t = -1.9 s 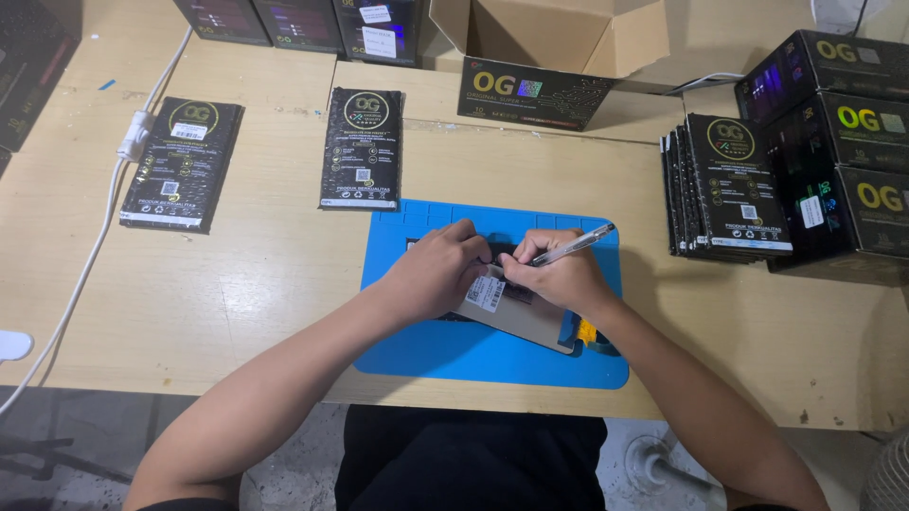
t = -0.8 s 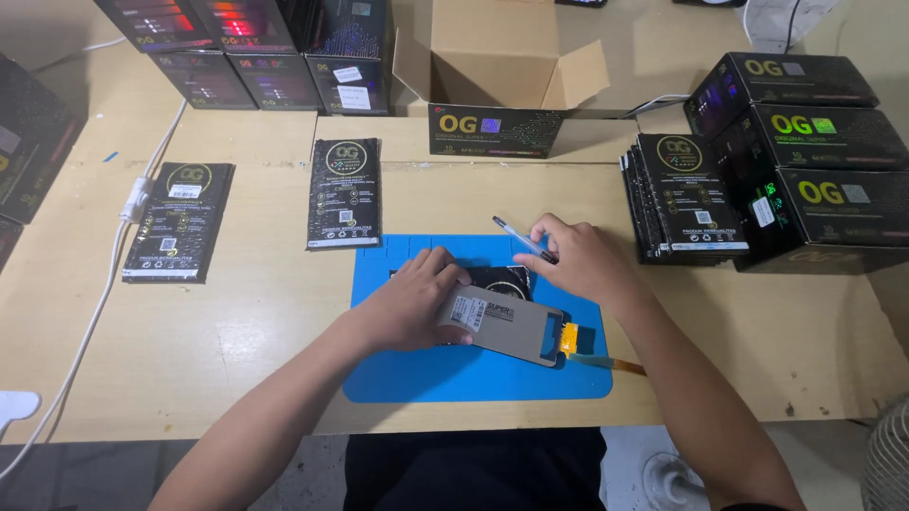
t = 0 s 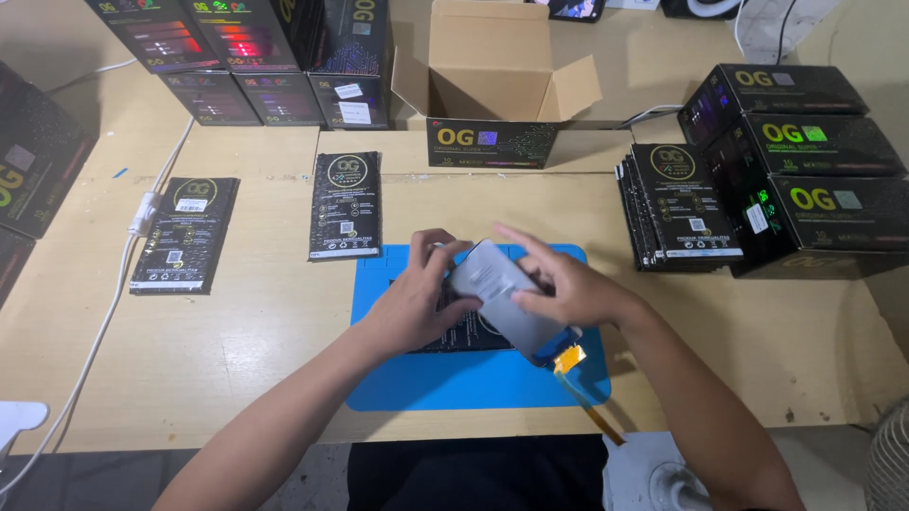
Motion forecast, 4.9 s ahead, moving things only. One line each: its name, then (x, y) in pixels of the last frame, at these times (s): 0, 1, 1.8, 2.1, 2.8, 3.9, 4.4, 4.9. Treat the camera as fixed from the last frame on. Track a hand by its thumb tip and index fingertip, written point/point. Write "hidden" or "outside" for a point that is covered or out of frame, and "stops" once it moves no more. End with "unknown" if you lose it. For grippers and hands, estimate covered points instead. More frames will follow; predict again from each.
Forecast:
phone screen with orange flex cable: (511, 301) (563, 200) (511, 214) hidden hidden hidden hidden hidden
black OG bubble pouch: (463, 324) (450, 276) (444, 263) (445, 255) (500, 223) (673, 196) (682, 206) (682, 206)
black OG bubble pouch: (345, 206) (345, 206) (345, 206) (345, 206) (345, 206) (345, 206) (343, 203) (365, 181)
left hand: (476, 307)/(467, 246) (488, 315)/(462, 229) (480, 296)/(435, 209) (477, 288)/(427, 207) (465, 306)/(455, 230) (445, 271)/(432, 223) (387, 212)/(323, 187) (397, 224)/(340, 165)
right hand: (515, 299)/(496, 223) (581, 207)/(638, 176) (539, 227)/(559, 196) (503, 257)/(493, 220) (487, 300)/(520, 208) (642, 209)/(713, 181) (519, 259)/(530, 216) (519, 257)/(521, 214)

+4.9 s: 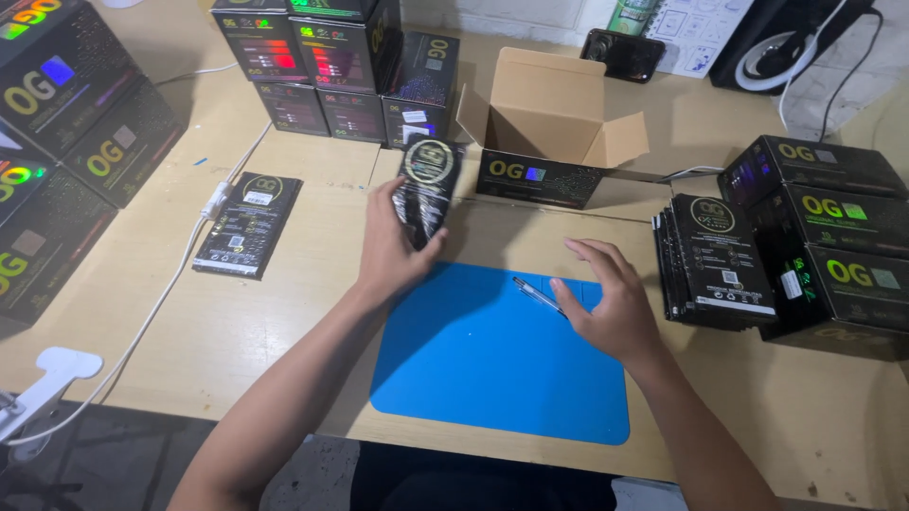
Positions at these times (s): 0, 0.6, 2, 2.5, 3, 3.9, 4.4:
black OG bubble pouch: (423, 194) (515, 279) (473, 244) (471, 228) (473, 227) (473, 219) (473, 219)
phone screen with orange flex cable: hidden hidden (642, 228) (597, 249) (558, 277) (522, 251) (534, 236)
left hand: (445, 237)/(404, 177) (518, 344)/(505, 238) (463, 289)/(462, 242) (458, 251)/(462, 233) (471, 246)/(467, 219) (524, 314)/(517, 279) (523, 323)/(524, 316)
right hand: (557, 283)/(563, 243) (553, 286)/(557, 249) (711, 225)/(704, 230) (678, 231)/(663, 239) (618, 242)/(606, 253) (524, 314)/(520, 310) (534, 299)/(530, 308)

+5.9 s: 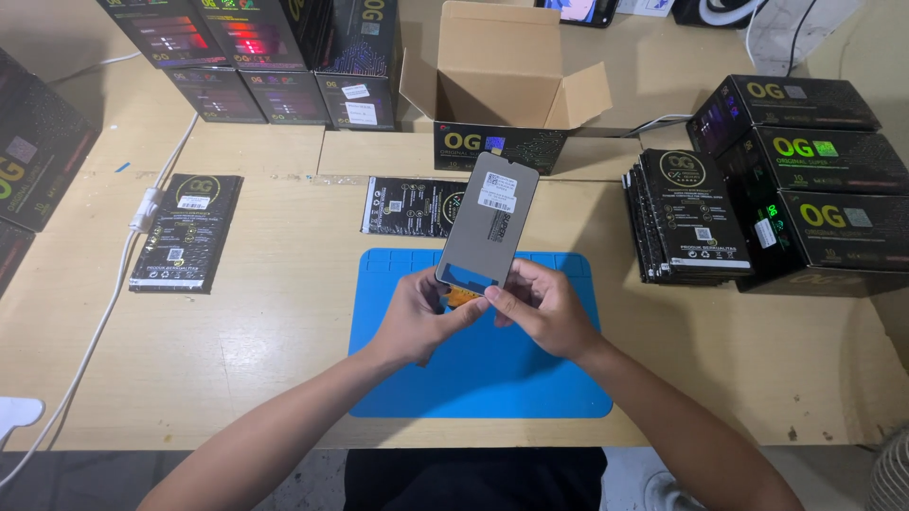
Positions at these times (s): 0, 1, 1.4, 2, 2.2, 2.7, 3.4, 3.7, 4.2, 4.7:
phone screen with orange flex cable: (489, 224) (553, 175) (527, 192) (495, 210) (494, 212) (490, 216) (491, 215) (491, 215) (478, 231) (465, 268)
left hand: (495, 300)/(487, 285) (495, 324)/(504, 291) (494, 334)/(499, 318) (478, 302)/(486, 288) (474, 298)/(482, 285) (473, 298)/(480, 287) (474, 297)/(477, 285) (474, 297)/(480, 289) (473, 293)/(486, 293) (475, 296)/(482, 296)
right hand: (480, 291)/(489, 307) (551, 225)/(544, 233) (528, 238)/(524, 253) (504, 268)/(503, 284) (501, 269)/(499, 283) (499, 270)/(496, 289) (500, 269)/(496, 287) (501, 270)/(499, 288) (503, 276)/(491, 293) (504, 284)/(483, 306)

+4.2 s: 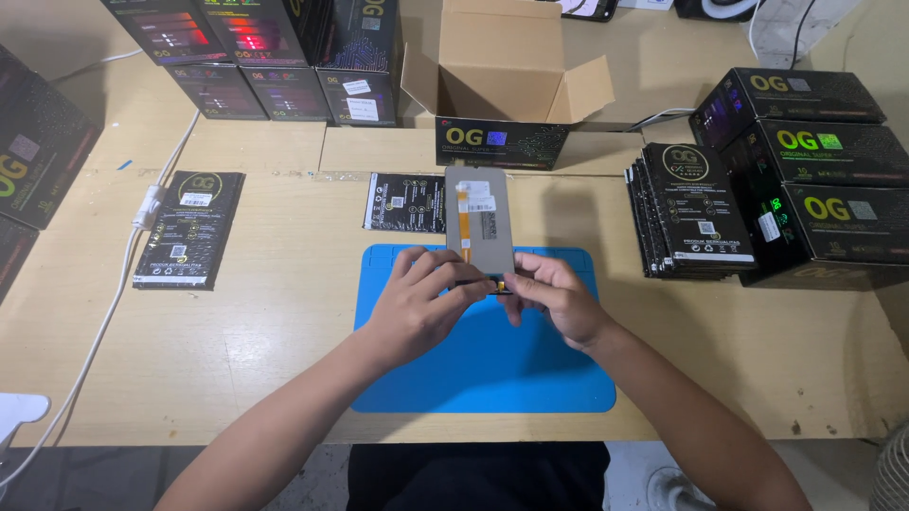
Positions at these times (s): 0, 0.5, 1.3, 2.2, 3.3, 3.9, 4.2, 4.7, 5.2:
phone screen with orange flex cable: (480, 227) (467, 264) (489, 243) (481, 242) (449, 288) (471, 264) (469, 260) (498, 298) (508, 227)
left hand: (475, 289)/(488, 289) (477, 291)/(484, 292) (485, 299)/(492, 297) (490, 307)/(478, 299) (429, 283)/(436, 307) (477, 296)/(465, 265) (477, 300)/(468, 255) (505, 353)/(497, 296) (510, 300)/(508, 228)
right hand: (505, 271)/(494, 288) (506, 279)/(485, 303) (502, 286)/(484, 277) (475, 337)/(485, 240) (469, 369)/(450, 278) (478, 367)/(472, 245) (477, 354)/(471, 245) (506, 367)/(497, 281) (505, 303)/(498, 225)

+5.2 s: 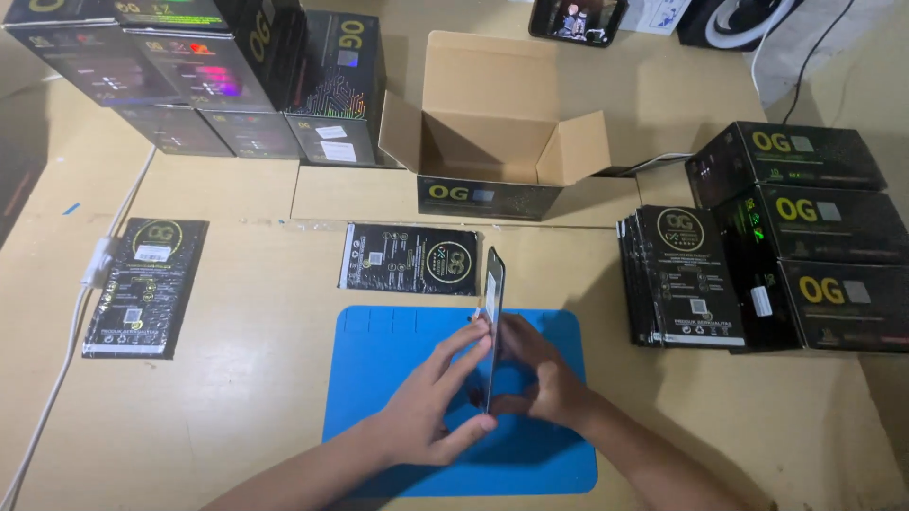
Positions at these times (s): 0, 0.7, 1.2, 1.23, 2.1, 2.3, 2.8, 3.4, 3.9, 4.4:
phone screen with orange flex cable: (491, 329) (477, 304) (481, 358) (484, 359) (493, 375) (481, 359) (466, 346) (449, 340) (465, 330) (490, 372)
left hand: (491, 421)/(491, 340) (451, 355)/(449, 300) (476, 390)/(474, 326) (477, 392)/(476, 328) (487, 396)/(490, 346) (476, 378)/(480, 335) (464, 365)/(457, 307) (432, 353)/(488, 336) (455, 360)/(482, 331) (451, 381)/(473, 366)
right hand: (488, 410)/(482, 319) (485, 372)/(499, 310) (478, 430)/(510, 321) (480, 427)/(512, 316) (492, 378)/(513, 284) (477, 417)/(495, 301) (472, 436)/(473, 325) (473, 401)/(457, 343) (500, 363)/(499, 308) (495, 384)/(502, 367)

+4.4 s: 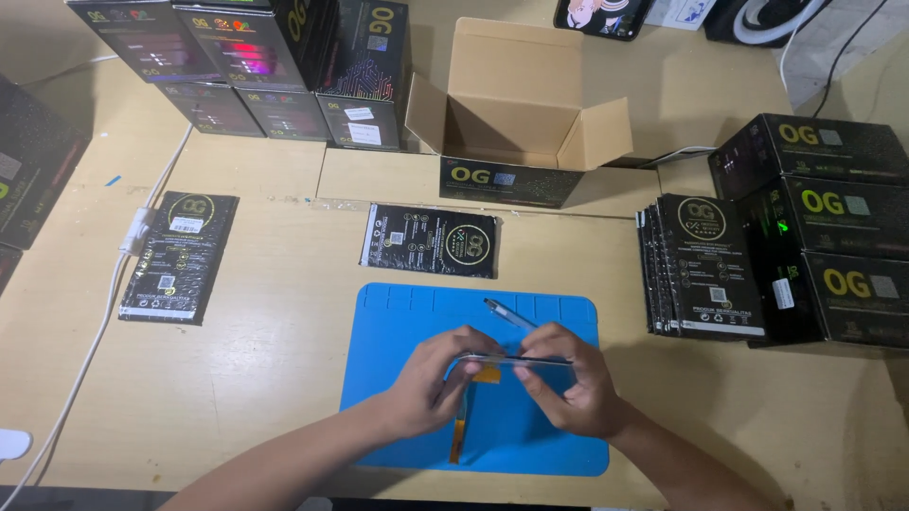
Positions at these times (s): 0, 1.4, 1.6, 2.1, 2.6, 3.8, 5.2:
phone screen with orange flex cable: (514, 361) (502, 286) (503, 287) (500, 287) (499, 288) (562, 240) (503, 279)
left hand: (477, 366)/(497, 354) (496, 361)/(512, 381) (498, 363)/(521, 371) (502, 367)/(511, 358) (508, 368)/(510, 364) (513, 389)/(519, 365) (496, 383)/(494, 353)
right hand: (518, 374)/(525, 356) (523, 340)/(508, 314) (525, 341)/(508, 311) (512, 345)/(502, 313) (507, 349)/(500, 316) (573, 294)/(563, 266) (521, 336)/(509, 307)

